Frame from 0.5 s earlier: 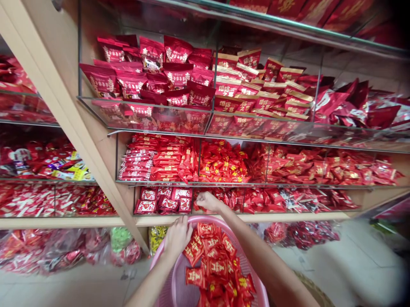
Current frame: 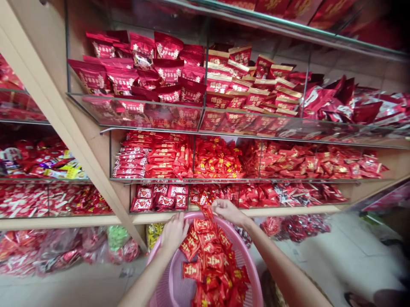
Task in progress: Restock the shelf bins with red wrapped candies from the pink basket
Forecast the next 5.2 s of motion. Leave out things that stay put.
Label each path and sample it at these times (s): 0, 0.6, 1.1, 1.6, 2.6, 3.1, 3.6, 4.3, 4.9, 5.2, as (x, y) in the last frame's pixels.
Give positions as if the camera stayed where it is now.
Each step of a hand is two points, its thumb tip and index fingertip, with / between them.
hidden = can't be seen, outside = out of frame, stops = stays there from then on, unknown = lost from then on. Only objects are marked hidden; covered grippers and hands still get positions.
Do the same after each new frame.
pink plastic basket: (204, 271) (205, 273) (204, 274) (203, 281) (212, 285) (207, 284) (206, 271) (210, 269) stops
red candy with gold lettering: (207, 211) (218, 229) hidden hidden hidden hidden hidden hidden hidden hidden
red candy with white label: hidden hidden hidden hidden hidden hidden hidden (217, 198) (216, 199) (207, 216)
left hand: (186, 220)/(185, 218) (187, 219)/(184, 220) (187, 219)/(184, 219) (181, 228)/(182, 218) (181, 231)/(178, 228) (187, 223)/(184, 220) stops
right hand: (212, 209)/(215, 211) (223, 246)/(220, 250) (234, 231)/(232, 228) (239, 236)/(231, 237) (268, 299)/outside unknown

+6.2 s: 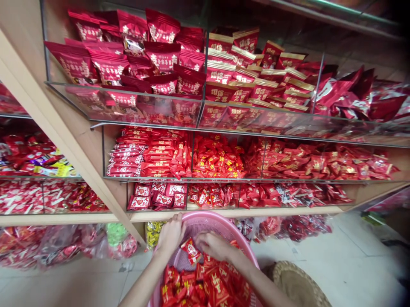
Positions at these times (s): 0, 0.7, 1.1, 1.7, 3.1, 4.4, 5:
red wrapped candy: hidden (227, 192) (230, 204) hidden hidden hidden hidden
right hand: (202, 242)/(197, 246) (229, 188)/(229, 193) (232, 194)/(232, 202) (185, 245)/(183, 248) (198, 221)/(195, 221) unknown

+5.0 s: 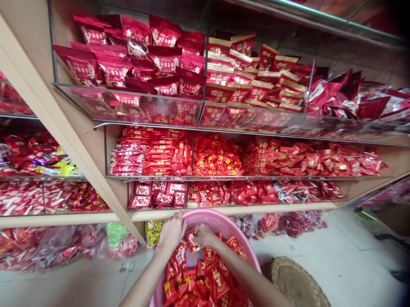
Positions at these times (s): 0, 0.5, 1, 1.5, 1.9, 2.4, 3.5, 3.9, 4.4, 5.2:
red candy with white label: hidden hidden (221, 193) (219, 194) (214, 204) (194, 248) (192, 251) stops
red wrapped candy: hidden hidden hidden hidden hidden hidden hidden hidden (227, 191) (200, 234)
right hand: (196, 240)/(195, 238) (198, 235)/(198, 236) (220, 195)/(224, 198) (228, 195)/(228, 201) (224, 205)/(223, 210) (201, 238)/(200, 244) (204, 217)/(199, 218) (227, 193)/(223, 193) (232, 196)/(229, 198) (208, 231)/(206, 236)

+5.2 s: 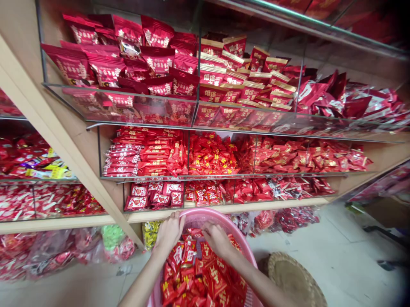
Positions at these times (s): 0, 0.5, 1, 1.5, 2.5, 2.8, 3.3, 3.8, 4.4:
pink plastic basket: (202, 269) (204, 269) (205, 267) (204, 265) (204, 268) (204, 269) (205, 264) stops
red wrapped candy: (197, 234) (182, 248) stops
red candy with white label: hidden hidden hidden hidden (215, 198) (196, 227) (198, 233) stops
right hand: (205, 230)/(203, 235) (184, 264)/(180, 262) (213, 199)/(211, 201) (214, 203)/(212, 194) (215, 202)/(213, 196) (202, 232)/(199, 223) (201, 217)/(201, 216) (210, 184)/(209, 188) (215, 202)/(218, 206)

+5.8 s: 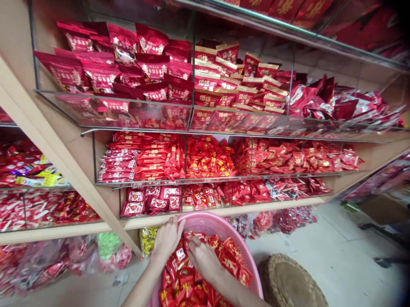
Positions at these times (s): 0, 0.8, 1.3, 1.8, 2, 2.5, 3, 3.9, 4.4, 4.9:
red candy with white label: hidden hidden hidden (207, 224) (204, 231) (199, 234) (195, 241) hidden hidden hidden
right hand: (190, 247)/(187, 248) (205, 202)/(209, 203) unknown

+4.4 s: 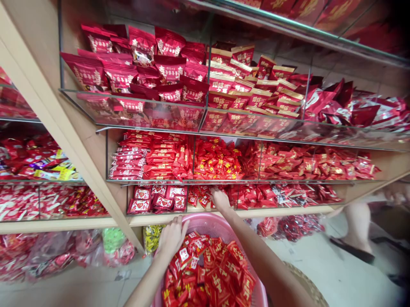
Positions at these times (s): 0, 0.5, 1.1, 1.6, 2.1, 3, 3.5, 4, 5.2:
pink plastic basket: (209, 272) (208, 275) (207, 275) (207, 274) (208, 271) (207, 275) (207, 278) (206, 277) (210, 263)
red candy with white label: (213, 201) (211, 203) (187, 241) (198, 245) (198, 245) (198, 245) hidden hidden hidden
red wrapped candy: hidden hidden hidden hidden hidden hidden (205, 242) (196, 251) hidden
right hand: (212, 195)/(209, 192) (219, 199)/(217, 203) (184, 241)/(187, 245) (198, 216)/(194, 217) (211, 203)/(215, 194) unknown

